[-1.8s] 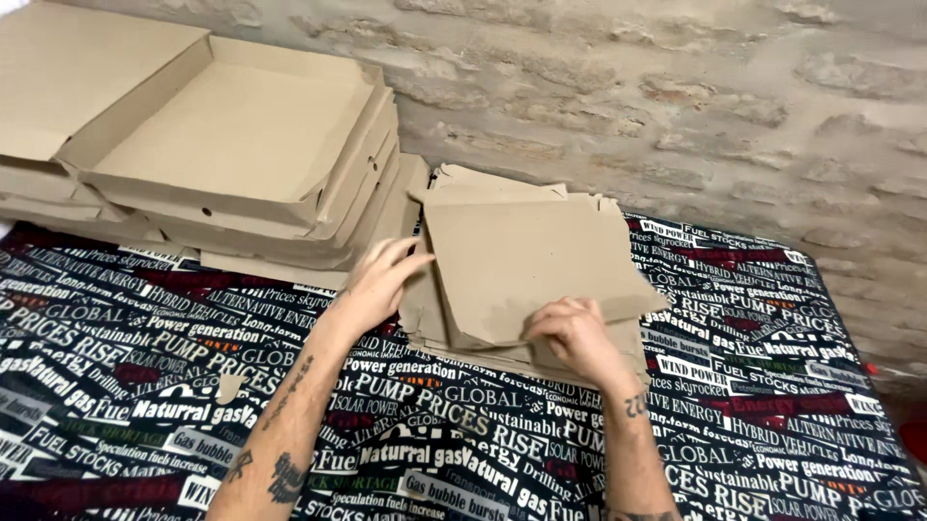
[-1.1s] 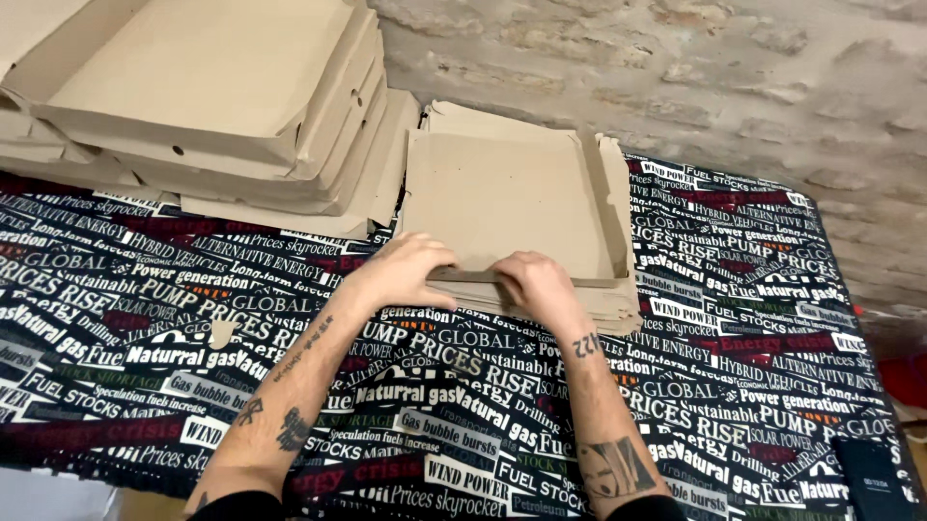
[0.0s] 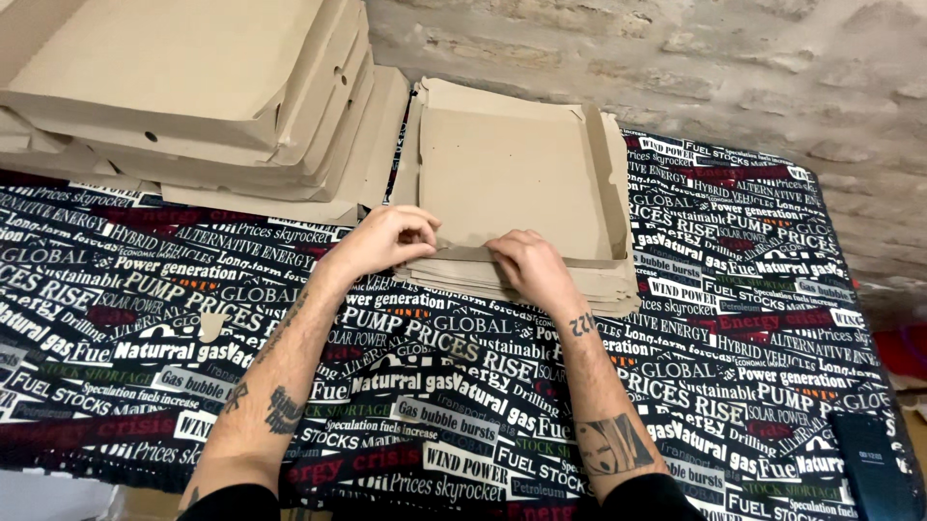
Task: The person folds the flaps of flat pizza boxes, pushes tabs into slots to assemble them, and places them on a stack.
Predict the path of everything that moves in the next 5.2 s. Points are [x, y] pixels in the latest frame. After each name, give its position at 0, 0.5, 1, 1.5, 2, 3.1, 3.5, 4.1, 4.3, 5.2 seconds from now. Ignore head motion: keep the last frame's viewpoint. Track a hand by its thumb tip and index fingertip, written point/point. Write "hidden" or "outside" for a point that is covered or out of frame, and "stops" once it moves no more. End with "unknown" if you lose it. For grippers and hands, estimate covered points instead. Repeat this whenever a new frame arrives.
brown cardboard pizza box half with loose flaps: [514, 185] [517, 185] [510, 204] [519, 205] [516, 204] [519, 183] [519, 184] [515, 188] [513, 187] [504, 193]
folded brown cardboard pizza box tray: [171, 52] [171, 52] [171, 52] [171, 52] [171, 52] [171, 52] [171, 52] [171, 52] [171, 52] outside
left hand: [432, 254]/[434, 246] [426, 236]/[436, 221] [396, 248]/[403, 227] [394, 224]/[419, 217] [410, 241]/[430, 220] [422, 259]/[425, 258] [422, 255]/[423, 253] [369, 152]/[348, 126] [299, 106]/[266, 75] [226, 81]/[97, 46]
right hand: [495, 257]/[484, 251] [495, 267]/[472, 267] [619, 248]/[607, 239] [470, 270]/[449, 254] [491, 285]/[470, 289] [506, 258]/[501, 255] [508, 261]/[500, 256] [498, 264]/[489, 261] [493, 262]/[484, 256] [567, 214]/[588, 164]

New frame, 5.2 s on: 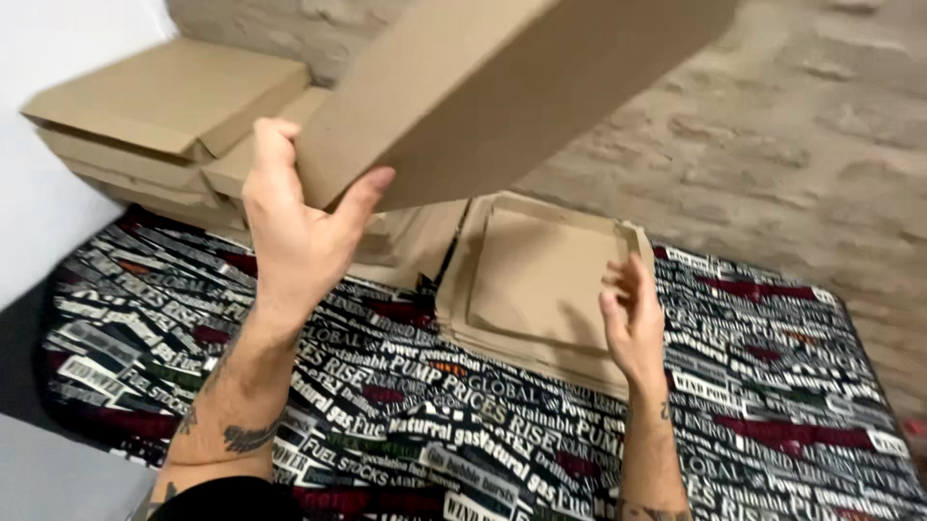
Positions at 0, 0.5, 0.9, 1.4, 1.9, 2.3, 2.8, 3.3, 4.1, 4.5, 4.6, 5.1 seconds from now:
folded brown cardboard pizza box tray: [507, 87] [610, 213] [582, 252] [575, 270] [567, 268] [560, 271] [545, 275] [546, 284] [549, 280] [544, 282] stops
left hand: [401, 175]/[338, 152] [513, 258]/[483, 243] [501, 289]/[473, 286] [502, 291]/[479, 284] [492, 290]/[471, 279] [482, 297]/[462, 285] [459, 302]/[444, 289] [493, 210]/[470, 217] [484, 202]/[482, 207] [482, 192]/[484, 193] [478, 193]/[482, 193] [460, 191]/[474, 192]
right hand: [602, 296]/[622, 259] [704, 295]/[700, 294] [654, 319]/[662, 337] [651, 327]/[661, 336] [630, 328]/[650, 318] [624, 330]/[649, 321] [608, 325]/[633, 309] [617, 247]/[630, 258] [620, 234]/[630, 242] [626, 231]/[628, 234] [628, 230]/[630, 232] [637, 217]/[644, 212]

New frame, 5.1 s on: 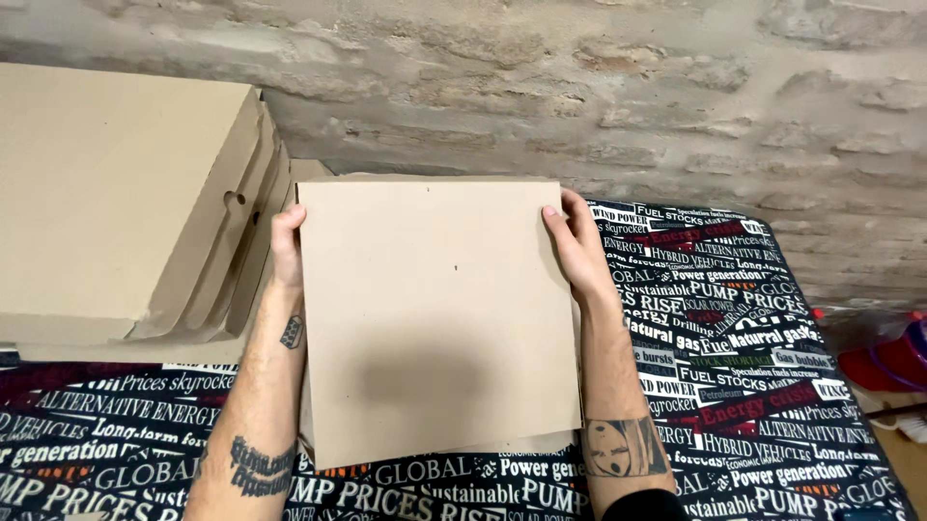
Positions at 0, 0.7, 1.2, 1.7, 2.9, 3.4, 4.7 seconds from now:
folded brown cardboard pizza box tray: [439, 310] [440, 309] [428, 312] [437, 312] [454, 297] [472, 291] [446, 439]
left hand: [300, 205]/[325, 197] [309, 201]/[327, 199] [293, 201]/[322, 198] [320, 195]/[338, 204] [317, 210]/[325, 193] [358, 339]/[352, 333] [278, 402]/[321, 345]
right hand: [546, 204]/[553, 190] [550, 208]/[573, 183] [567, 204]/[559, 179] [581, 203]/[543, 193] [559, 220]/[560, 196] [579, 217]/[583, 197] [552, 439]/[562, 379]

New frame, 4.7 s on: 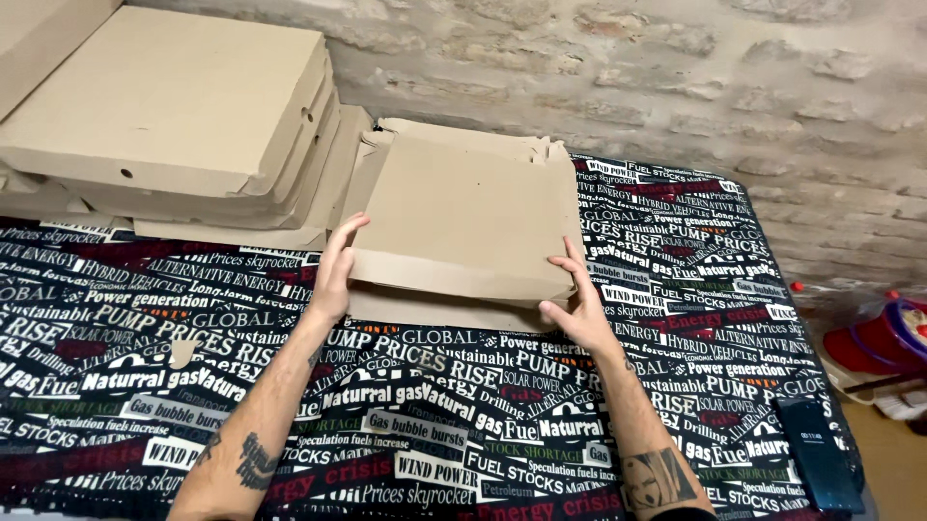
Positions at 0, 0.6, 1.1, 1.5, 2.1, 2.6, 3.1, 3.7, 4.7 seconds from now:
brown cardboard pizza box half with loose flaps: [471, 210] [469, 208] [470, 206] [471, 207] [470, 208] [466, 209] [484, 188] [474, 207] [482, 231]
folded brown cardboard pizza box tray: [456, 295] [458, 287] [458, 285] [459, 286] [456, 290] [454, 300] [468, 279] [466, 304] [452, 326]
left hand: [338, 245]/[366, 219] [361, 251]/[359, 213] [360, 248]/[357, 226] [366, 260]/[362, 223] [377, 276]/[368, 226] [375, 276]/[371, 250] [395, 243]/[382, 229] [369, 281]/[372, 262] [357, 291]/[375, 262]
right hand: [538, 307]/[549, 262] [548, 291]/[557, 257] [549, 289]/[558, 257] [550, 285]/[560, 253] [546, 291]/[557, 252] [528, 303]/[557, 246] [526, 292]/[595, 241] [562, 293]/[584, 251] [571, 333]/[562, 304]

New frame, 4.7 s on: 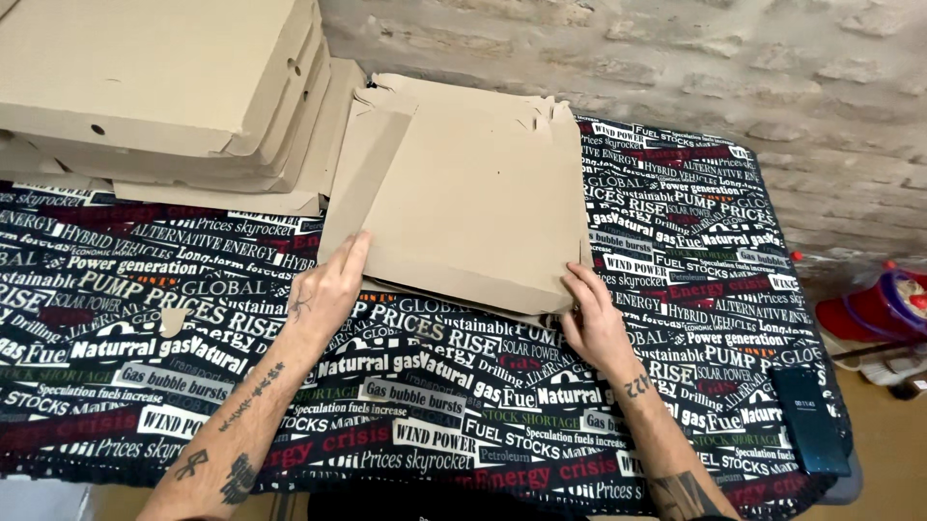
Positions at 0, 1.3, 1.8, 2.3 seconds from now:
left hand: [349, 262]/[367, 232] [362, 272]/[380, 231] [364, 276]/[379, 235] [353, 260]/[371, 231]
right hand: [570, 307]/[562, 277] [538, 333]/[543, 295] [546, 321]/[549, 302] [554, 313]/[551, 290]

